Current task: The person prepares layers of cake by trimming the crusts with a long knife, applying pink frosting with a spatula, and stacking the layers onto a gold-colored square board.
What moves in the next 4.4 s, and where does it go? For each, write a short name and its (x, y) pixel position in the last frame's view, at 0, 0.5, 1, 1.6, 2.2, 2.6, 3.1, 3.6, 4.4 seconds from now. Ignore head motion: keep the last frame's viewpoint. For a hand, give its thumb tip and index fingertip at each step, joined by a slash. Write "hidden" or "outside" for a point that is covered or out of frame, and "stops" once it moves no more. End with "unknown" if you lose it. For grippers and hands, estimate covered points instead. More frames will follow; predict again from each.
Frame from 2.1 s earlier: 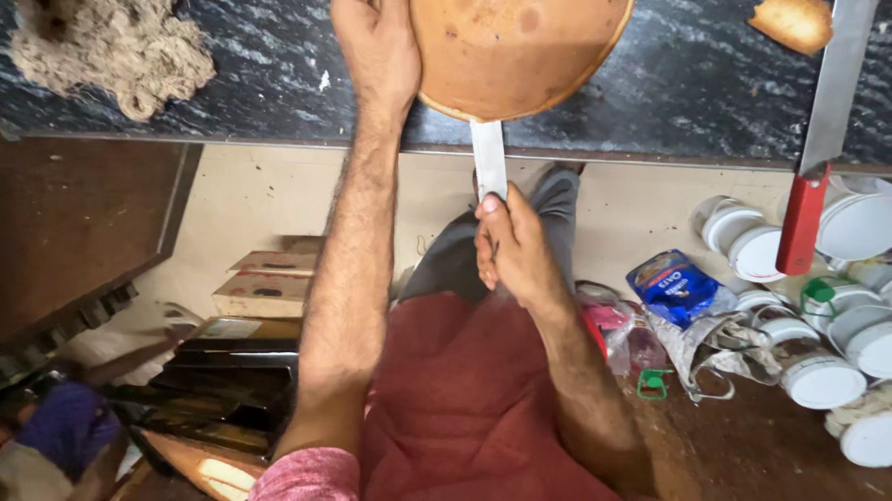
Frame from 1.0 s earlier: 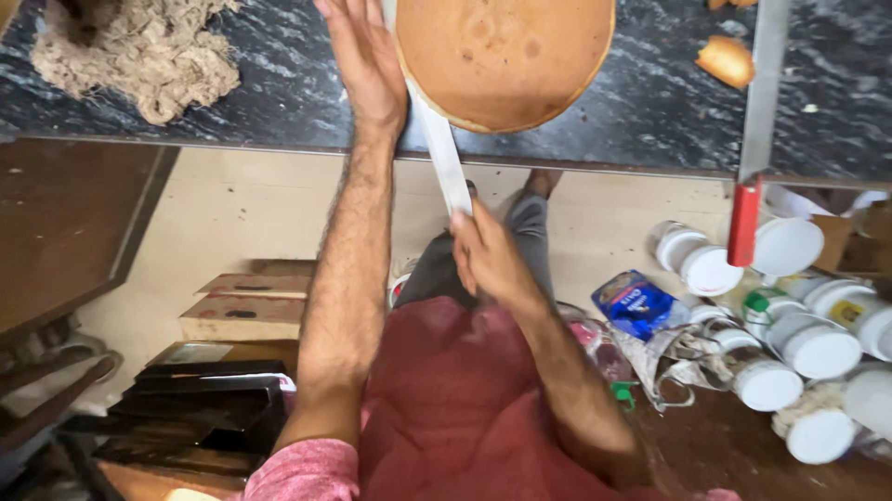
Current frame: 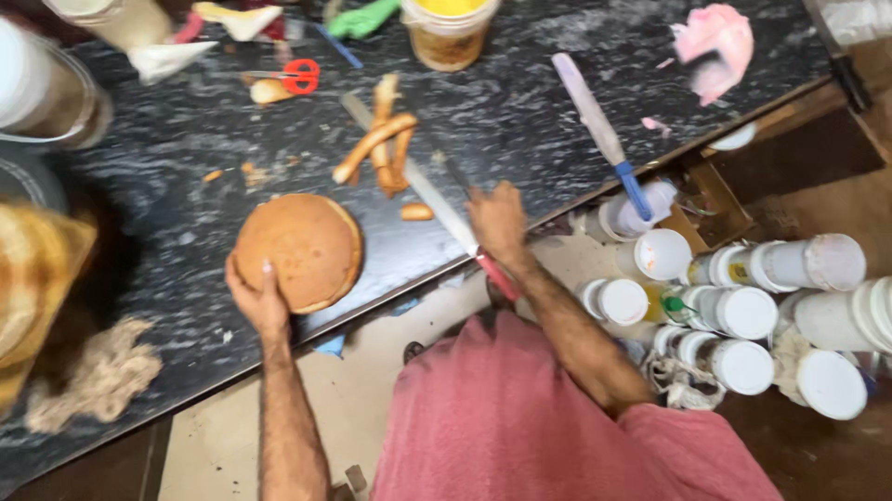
round cake layer with brown crust top: (295, 252) (303, 245) (288, 253) (285, 250) (182, 334) (181, 331) (190, 333) (185, 339) (181, 334)
blue-handled frosting spatula: (602, 135) (630, 94) (726, 88) (506, 188) (309, 308) (347, 218) (332, 294) (358, 302) (307, 245)
left hand: (271, 264)/(236, 253) (325, 212)/(271, 205) (288, 241)/(231, 252) (257, 268)/(238, 253) (167, 357)/(153, 353) stops
right hand: (473, 205)/(481, 187) (660, 158)/(663, 122) (726, 116)/(728, 96) (539, 235)/(524, 212) (370, 329)/(351, 310) (387, 255)/(369, 233) (393, 313)/(373, 295) (415, 329)/(403, 310) (367, 266)/(355, 250)

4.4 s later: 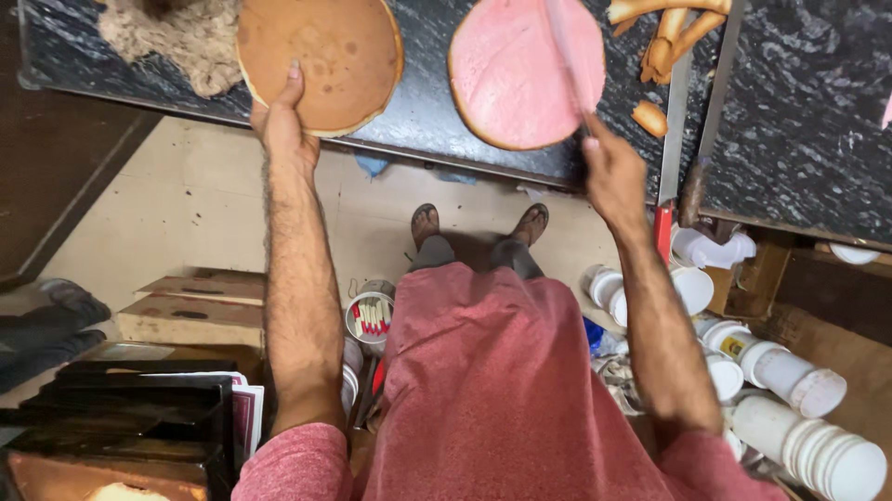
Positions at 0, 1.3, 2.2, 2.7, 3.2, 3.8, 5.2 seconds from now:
round cake layer with brown crust top: (319, 56) (327, 64) (310, 61) (310, 65) (325, 47) (554, 52) (513, 35)
blue-handled frosting spatula: (571, 77) (867, 156) stops
left hand: (298, 73)/(276, 55) (301, 72)/(280, 59) (294, 74)/(270, 58) (293, 79)/(261, 61) (311, 67)/(275, 39) (501, 85)/(479, 47) (419, 52)/(369, 22)
right hand: (590, 145)/(589, 117) (560, 38)/(523, 19) (638, 192)/(619, 143) (738, 246)/(745, 233) (830, 158)/(839, 134) (601, 33)/(613, 10) (496, 48)/outside

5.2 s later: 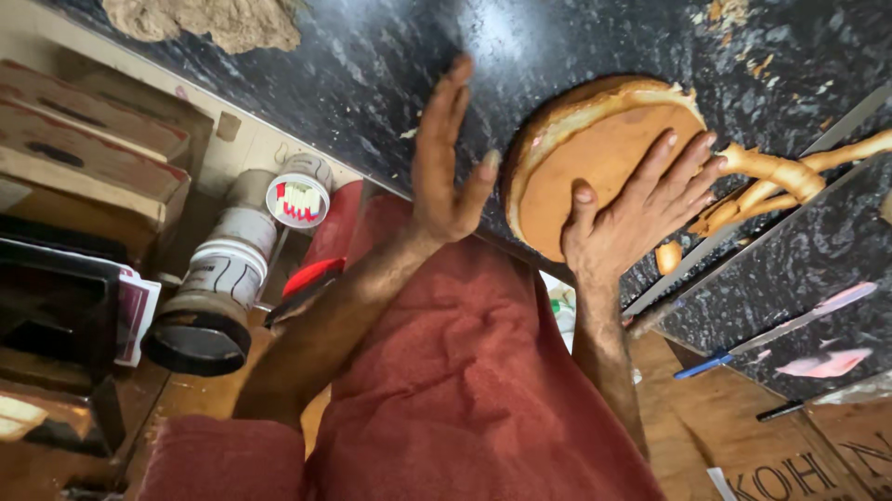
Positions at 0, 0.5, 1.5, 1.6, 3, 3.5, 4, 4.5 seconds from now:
round cake layer with brown crust top: (608, 174) (604, 176) (596, 188) (601, 186) (619, 173) (610, 171) (618, 183) (608, 186)
round cake layer with pale cut face: (592, 150) (592, 150) (592, 150) (592, 150) (603, 156) (599, 155) (611, 173) (597, 190)
left hand: (495, 160)/(448, 77) (489, 152)/(474, 94) (499, 217)/(475, 160) (508, 221)/(486, 158) (529, 204)/(513, 137) (506, 190)/(497, 136) (518, 199)/(491, 135) (532, 160)/(511, 101)
right hand: (580, 182)/(670, 131) (585, 177)/(674, 131) (559, 206)/(629, 144) (558, 200)/(633, 137) (568, 173)/(655, 140) (576, 166)/(662, 136) (589, 183)/(675, 137) (656, 247)/(707, 194)

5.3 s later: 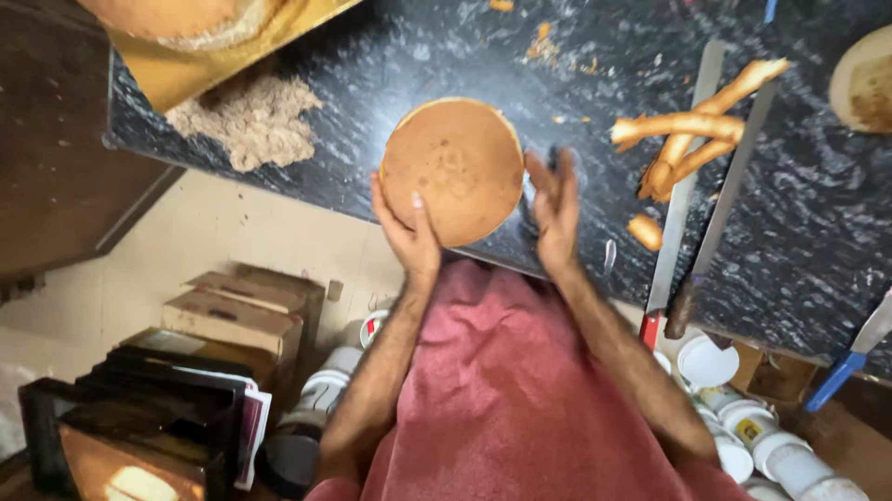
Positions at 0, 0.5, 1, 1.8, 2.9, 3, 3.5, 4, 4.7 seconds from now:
round cake layer with brown crust top: (452, 171) (454, 142) (456, 148) (464, 156) (450, 160) (451, 158) (453, 158) (443, 144) (444, 124)
round cake layer with pale cut face: hidden hidden (461, 152) (469, 160) (454, 165) (456, 162) (457, 162) (445, 147) (444, 123)
left hand: (418, 191)/(373, 172) (422, 152)/(380, 123) (514, 167)/(505, 111) (506, 177)/(500, 118) (500, 145)/(459, 110) (500, 142)/(459, 108) (509, 146)/(465, 110) (446, 179)/(374, 168) (413, 154)/(365, 123)
right hand: (529, 188)/(559, 142) (487, 159)/(529, 108) (585, 175)/(600, 154) (583, 172)/(593, 154) (577, 172)/(591, 152) (577, 171)/(591, 152) (575, 172)/(587, 155) (501, 123)/(523, 78) (494, 109)/(524, 65)

